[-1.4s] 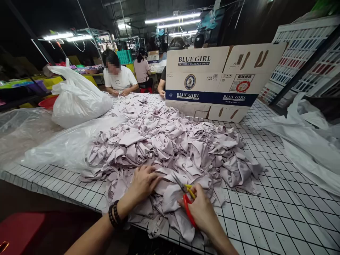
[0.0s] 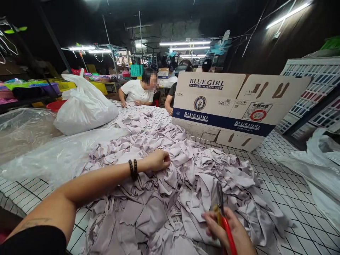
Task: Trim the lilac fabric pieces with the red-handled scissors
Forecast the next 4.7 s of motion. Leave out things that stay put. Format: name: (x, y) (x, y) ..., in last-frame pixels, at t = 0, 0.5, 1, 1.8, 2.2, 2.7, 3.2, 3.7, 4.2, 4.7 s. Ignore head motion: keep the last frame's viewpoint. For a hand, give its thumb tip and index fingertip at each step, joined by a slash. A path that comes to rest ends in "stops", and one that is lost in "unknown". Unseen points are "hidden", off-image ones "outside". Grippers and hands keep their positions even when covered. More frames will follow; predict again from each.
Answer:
red and yellow handled scissors: (222, 216) (182, 164) (209, 241) outside (236, 205) (200, 239) (214, 240) outside outside outside
lilac fabric piece: (169, 170) (169, 177) outside outside (211, 254) outside outside outside outside outside
left hand: (169, 165)/(167, 167) (170, 195)/(166, 198) outside (186, 248)/(182, 240) outside (189, 247)/outside (188, 242)/outside (189, 240)/outside (186, 239)/outside (187, 245)/outside
right hand: (202, 206)/(212, 209) (177, 162)/(179, 159) (192, 238)/(203, 236) outside (213, 214)/(224, 200) (187, 247)/(194, 233) (195, 236)/(199, 229) outside outside outside

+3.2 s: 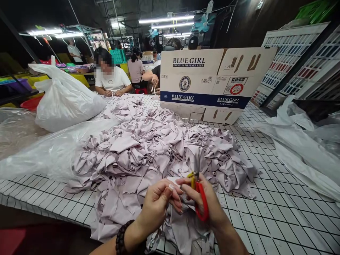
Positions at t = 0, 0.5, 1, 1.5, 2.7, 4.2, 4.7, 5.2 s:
red and yellow handled scissors: (198, 186) (199, 208) (196, 209) (196, 211) hidden (251, 159) (235, 157) (180, 180)
lilac fabric piece: (178, 209) (179, 211) (176, 214) (175, 215) (183, 209) (205, 186) (189, 171) (167, 205)
left hand: (175, 186)/(177, 201) (178, 187)/(180, 205) (175, 188)/(177, 209) (176, 190)/(177, 207) outside (177, 207)/(169, 206) (150, 170)/(156, 157) (158, 189)/(165, 181)
right hand: (183, 185)/(187, 182) (194, 207)/(205, 206) (194, 208)/(203, 208) (193, 210)/(207, 213) unknown

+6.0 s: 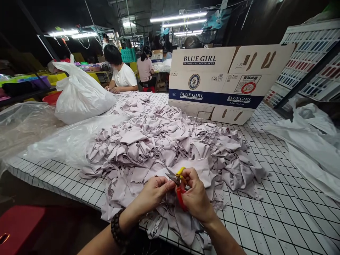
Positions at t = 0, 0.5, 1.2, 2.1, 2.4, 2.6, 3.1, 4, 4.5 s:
red and yellow handled scissors: (179, 184) (185, 182) (192, 197) (191, 196) (190, 196) (191, 196) (191, 195) (208, 177) (216, 176)
lilac fabric piece: (171, 193) (178, 179) (185, 176) (185, 175) (185, 175) (185, 175) (185, 174) (182, 171) (192, 189)
left hand: (177, 183)/(173, 192) (172, 182)/(173, 191) (172, 177)/(173, 189) (170, 179)/(170, 195) (171, 179)/(170, 194) (172, 179)/(171, 193) (172, 179)/(174, 190) (163, 166)/(160, 178) (189, 201)/(182, 183)
right hand: (172, 188)/(180, 179) (172, 181)/(182, 177) (185, 199)/(198, 196) (184, 195)/(198, 195) (184, 194)/(198, 196) (186, 194)/(199, 196) (185, 194)/(199, 196) (201, 179)/(207, 174) (202, 176)/(208, 176)

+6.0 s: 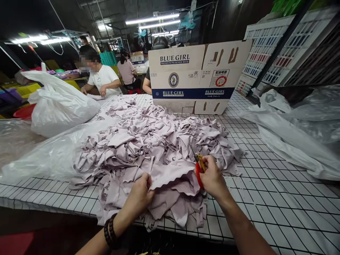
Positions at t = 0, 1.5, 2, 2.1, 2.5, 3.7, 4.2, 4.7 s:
red and yellow handled scissors: (198, 166) (210, 169) (198, 164) (197, 163) (189, 159) (204, 164) (201, 164) (198, 164)
lilac fabric piece: hidden hidden hidden hidden hidden (196, 183) (185, 183) (170, 182)
right hand: (194, 168)/(201, 164) (203, 173)/(204, 176) unknown

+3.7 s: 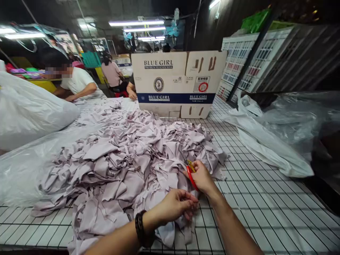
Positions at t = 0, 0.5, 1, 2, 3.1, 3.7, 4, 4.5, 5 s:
red and yellow handled scissors: (190, 172) (187, 174) (183, 176) (167, 229) (154, 184) (168, 190) (173, 199) (171, 202) (171, 203)
lilac fabric piece: (183, 195) (171, 197) (154, 199) (158, 193) (139, 202) (151, 188) (155, 192) stops

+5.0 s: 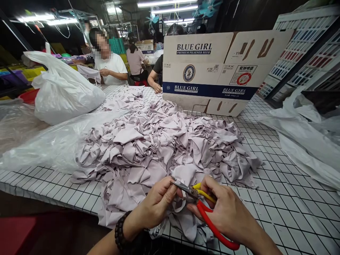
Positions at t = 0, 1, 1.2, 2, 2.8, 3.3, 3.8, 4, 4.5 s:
red and yellow handled scissors: (201, 201) (199, 200) (212, 203) (194, 178) (190, 165) (204, 209) (198, 190) (201, 196) (216, 218)
lilac fabric piece: (184, 187) (183, 187) (184, 187) (178, 193) (191, 188) (192, 203) (185, 203) (186, 200) (193, 208)
left hand: (176, 185)/(180, 200) (176, 186)/(179, 201) (175, 185)/(178, 199) (164, 210)/(161, 229) (197, 203)/(200, 199) (192, 185)/(193, 185) (181, 194)/(186, 203) (180, 191)/(184, 202) (188, 194)/(193, 210)
right hand: (193, 204)/(210, 200) (192, 202)/(209, 200) (192, 200)/(212, 198) (187, 179)/(196, 175) (185, 163)/(188, 162) (197, 204)/(207, 202) (182, 194)/(192, 185) (190, 193)/(199, 188) (206, 224)/(221, 216)

